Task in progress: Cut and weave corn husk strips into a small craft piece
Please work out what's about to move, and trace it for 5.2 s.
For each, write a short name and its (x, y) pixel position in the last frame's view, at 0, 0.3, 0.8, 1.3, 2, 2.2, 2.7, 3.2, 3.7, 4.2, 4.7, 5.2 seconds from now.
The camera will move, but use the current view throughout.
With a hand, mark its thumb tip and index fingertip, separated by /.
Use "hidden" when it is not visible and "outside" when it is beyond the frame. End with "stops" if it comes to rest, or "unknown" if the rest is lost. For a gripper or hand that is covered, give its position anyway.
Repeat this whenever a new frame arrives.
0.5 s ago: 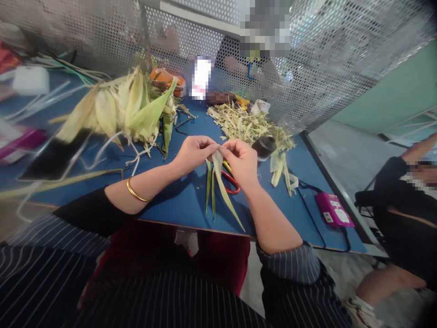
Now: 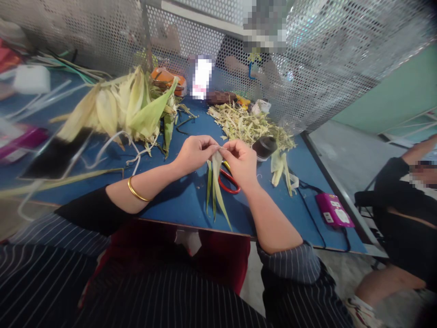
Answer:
pale curved corn husk strip: (218, 180) (212, 176) (210, 173) (215, 171) (217, 167) (214, 163) (214, 163) (231, 152) (304, 137) (201, 187) stops
wide green corn husk leaf: (150, 115) (150, 115) (150, 115) (150, 115) (150, 115) (150, 115) (150, 115) (150, 115) (150, 115) (150, 115) (150, 115) (161, 104)
left hand: (218, 147)/(218, 152) (218, 145)/(218, 151) (215, 144)/(216, 148) (214, 143)/(213, 148) (228, 154)/(219, 156) (223, 150)/(219, 154) (217, 149)/(218, 152) (210, 145)/(211, 149) (203, 140)/(203, 143) (209, 139)/(209, 142) (212, 136)/(211, 145) (170, 114)/(166, 102)
right hand: (221, 149)/(223, 152) (218, 149)/(222, 151) (214, 152)/(218, 154) (220, 151)/(222, 154) (230, 143)/(234, 150) (226, 145)/(232, 151) (225, 149)/(227, 152) (242, 154)/(240, 155) (294, 139)/(285, 138) (218, 152)/(223, 147) (235, 142)/(232, 143) (216, 153)/(220, 137)

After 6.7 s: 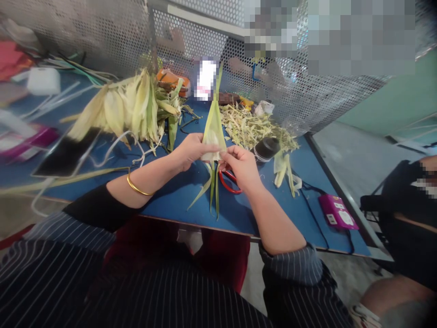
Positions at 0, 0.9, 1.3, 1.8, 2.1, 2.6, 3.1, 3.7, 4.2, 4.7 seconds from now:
wide green corn husk leaf: (214, 128) (215, 126) (218, 128) (217, 127) (222, 130) (223, 132) (224, 130) (228, 137) (225, 135) (225, 136)
left hand: (222, 147)/(218, 144) (224, 157)/(221, 152) (221, 161)/(221, 155) (222, 161)/(221, 155) (223, 158)/(223, 153) (223, 159)/(222, 155) (222, 150)/(220, 150) (224, 155)/(219, 157) (221, 147)/(219, 152) (222, 147)/(219, 153)

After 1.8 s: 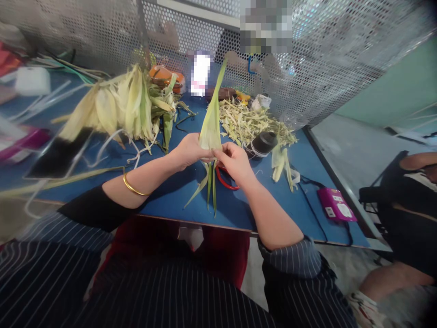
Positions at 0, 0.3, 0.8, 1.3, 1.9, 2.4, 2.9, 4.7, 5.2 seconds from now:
wide green corn husk leaf: (212, 122) (217, 125) (218, 128) (219, 125) (224, 132) (220, 131) (219, 131) (132, 77) (132, 101)
thin pale corn husk strip: hidden hidden hidden hidden hidden (220, 167) (222, 167) (242, 143) hidden
left hand: (218, 157)/(217, 151) (219, 154)/(219, 149) (219, 155)/(219, 151) (218, 146)/(216, 146) (220, 151)/(215, 153) (217, 143)/(215, 148) (218, 143)/(215, 149) (143, 91)/(136, 85) (217, 144)/(224, 138)
right hand: (214, 150)/(220, 155) (217, 148)/(221, 156) (219, 147)/(224, 155) (217, 150)/(222, 156) (222, 144)/(227, 153) (215, 148)/(221, 157) (216, 150)/(219, 155) (237, 136)/(237, 140) (220, 150)/(224, 157)

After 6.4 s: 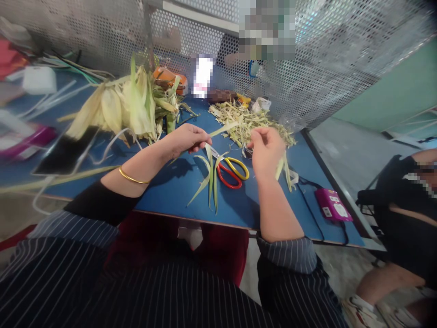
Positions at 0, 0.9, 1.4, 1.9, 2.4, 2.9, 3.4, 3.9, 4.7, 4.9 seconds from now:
pale curved corn husk strip: (204, 182) (194, 164) (244, 127) (217, 133) (209, 144) (210, 145) (212, 145) (202, 143) (197, 142) (189, 139)
thin pale corn husk strip: (223, 129) (202, 114) (208, 122) (212, 160) (205, 140) (205, 145) hidden hidden hidden hidden
left hand: (212, 139)/(210, 145) (208, 125)/(207, 127) (217, 131)/(217, 134) (221, 138)/(218, 143) (213, 128)/(212, 132) (213, 131)/(213, 133) (219, 133)/(220, 133) (205, 123)/(202, 126) (194, 114)/(191, 119) (191, 112)/(188, 118)
right hand: (249, 134)/(245, 134) (207, 167)/(204, 171) (242, 137)/(239, 134) (218, 147)/(220, 149) (209, 156)/(210, 158) (209, 155)/(209, 159) (207, 158)/(209, 163) (205, 162)/(206, 167) (206, 163)/(206, 173) (219, 162)/(213, 163)

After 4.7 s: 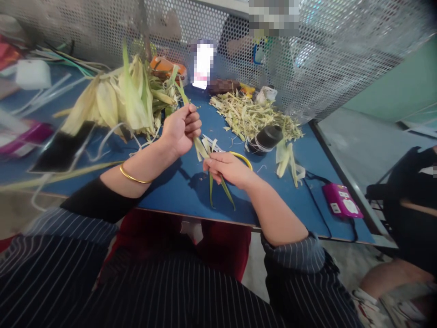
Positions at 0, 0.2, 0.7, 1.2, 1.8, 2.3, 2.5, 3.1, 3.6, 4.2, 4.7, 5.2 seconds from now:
pale curved corn husk strip: (195, 135) (188, 132) (193, 136) (201, 133) (203, 143) (196, 141) (199, 146) (196, 151) (196, 142) (189, 136) (208, 131) (202, 135)
long green corn husk strip: (226, 190) (226, 190) (220, 181) (236, 115) (218, 138) (204, 132) (205, 132) (201, 135) (197, 141) (187, 136) (212, 122) (202, 129)
narrow green corn husk strip: (211, 186) (211, 186) (211, 186) (211, 186) (211, 186) (211, 186) (211, 186) (211, 186) (211, 186) (207, 187) (226, 129) (210, 140)
left hand: (193, 105)/(190, 111) (190, 103)/(187, 109) (200, 113)/(197, 119) (211, 111)/(211, 121) (218, 119)/(218, 127) (192, 101)/(199, 110) (203, 105)/(204, 114) (198, 114)/(200, 122) (198, 111)/(197, 119) (192, 105)/(193, 110) (221, 119)/(225, 122) (210, 111)/(212, 116)
right hand: (206, 158)/(206, 168) (220, 157)/(215, 157) (214, 164)/(207, 167) (233, 133)/(230, 135) (217, 142)/(217, 144) (211, 150)/(213, 153) (209, 153)/(210, 154) (205, 159)/(206, 162) (205, 161)/(203, 164) (216, 171)/(211, 175) (224, 137)/(233, 138) (213, 153)/(212, 150)

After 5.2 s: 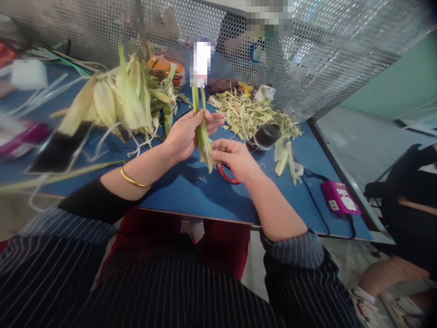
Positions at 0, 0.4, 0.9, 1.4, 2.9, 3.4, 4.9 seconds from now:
pale curved corn husk strip: (199, 134) (197, 133) (197, 138) (199, 137) (222, 139) (217, 141) (188, 137)
long green corn husk strip: (199, 128) (196, 128) (197, 138) (199, 137) hidden hidden hidden
narrow green corn husk strip: (206, 138) (205, 130) (197, 134) (197, 137) hidden hidden hidden
left hand: (207, 110)/(209, 115) (201, 106)/(209, 110) (192, 98)/(198, 109) (201, 101)/(203, 114) (225, 137)/(217, 150) (218, 141)/(217, 149) (203, 130)/(204, 138)
right hand: (211, 152)/(211, 149) (209, 152)/(212, 151) (206, 157)/(208, 153) (208, 146)/(205, 150) (234, 129)/(234, 134) (233, 130)/(230, 134) (283, 108)/(280, 114)

